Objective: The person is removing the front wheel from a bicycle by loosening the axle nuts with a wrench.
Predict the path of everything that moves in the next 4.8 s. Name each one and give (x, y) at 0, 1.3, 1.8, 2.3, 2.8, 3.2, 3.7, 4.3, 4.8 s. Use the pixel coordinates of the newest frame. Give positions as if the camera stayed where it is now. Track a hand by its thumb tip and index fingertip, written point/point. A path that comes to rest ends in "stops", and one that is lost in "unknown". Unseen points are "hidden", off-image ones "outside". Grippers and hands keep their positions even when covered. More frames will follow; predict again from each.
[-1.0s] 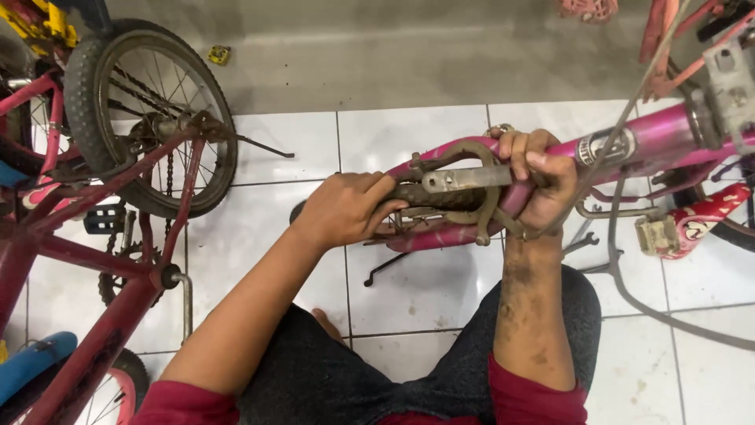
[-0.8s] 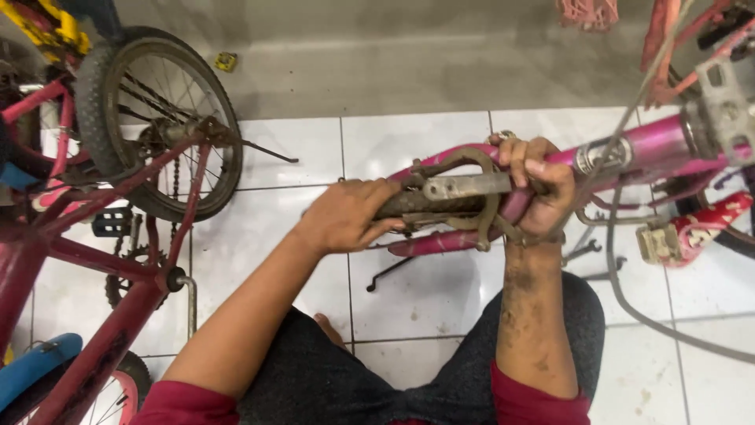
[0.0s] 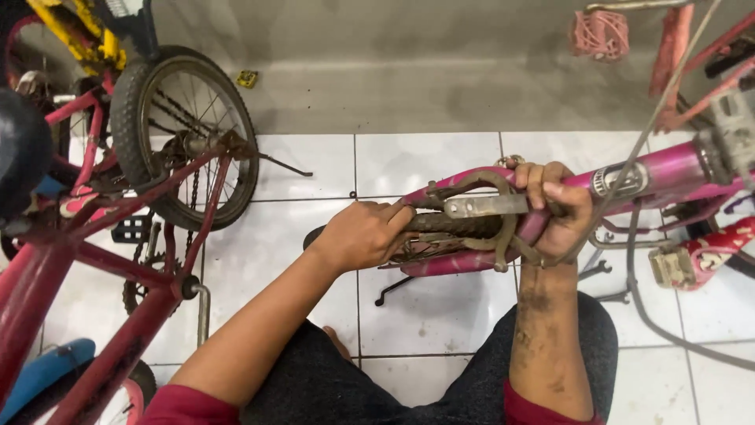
small bicycle wheel with pink rim and knobby tire: (415, 229) (307, 217) (288, 218) (270, 219) (253, 224) (274, 241) (299, 235) (318, 206) (309, 204)
magenta bicycle with silver handlebars: (646, 187) (667, 183) (662, 181) (632, 167) (619, 178) (611, 194) (618, 198) (593, 200) (572, 185)
left hand: (410, 231)/(403, 217) (279, 209)/(284, 175) (265, 214)/(265, 179) (232, 211)/(220, 170) (228, 206)/(200, 172) (257, 226)/(234, 194) (288, 229)/(282, 200) (313, 198)/(302, 170) (311, 199)/(299, 166)
right hand: (557, 189)/(561, 198) (595, 177)/(587, 195) (584, 172)/(579, 187) (545, 162)/(541, 173) (530, 167)/(530, 177) (505, 181)/(505, 186) (499, 183)/(506, 191) (459, 192)/(469, 196) (451, 186)/(461, 192)

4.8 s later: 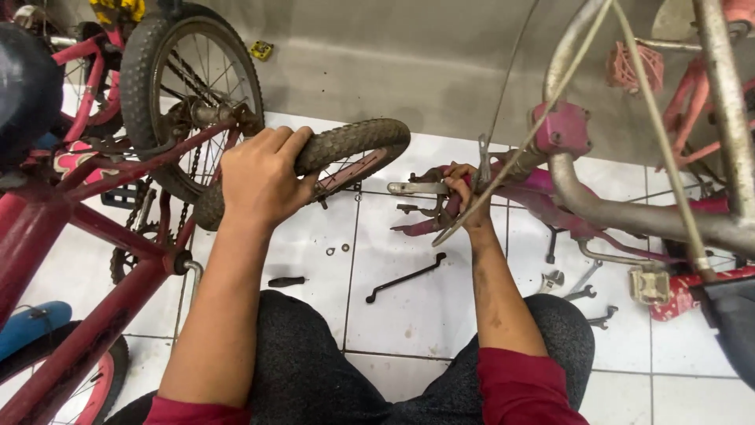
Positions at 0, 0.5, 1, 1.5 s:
small bicycle wheel with pink rim and knobby tire: (311, 169) (321, 166) (327, 154) (373, 108)
left hand: (313, 166)/(308, 130) (320, 157)/(317, 123) (326, 142)/(320, 112) (376, 108)/(380, 83)

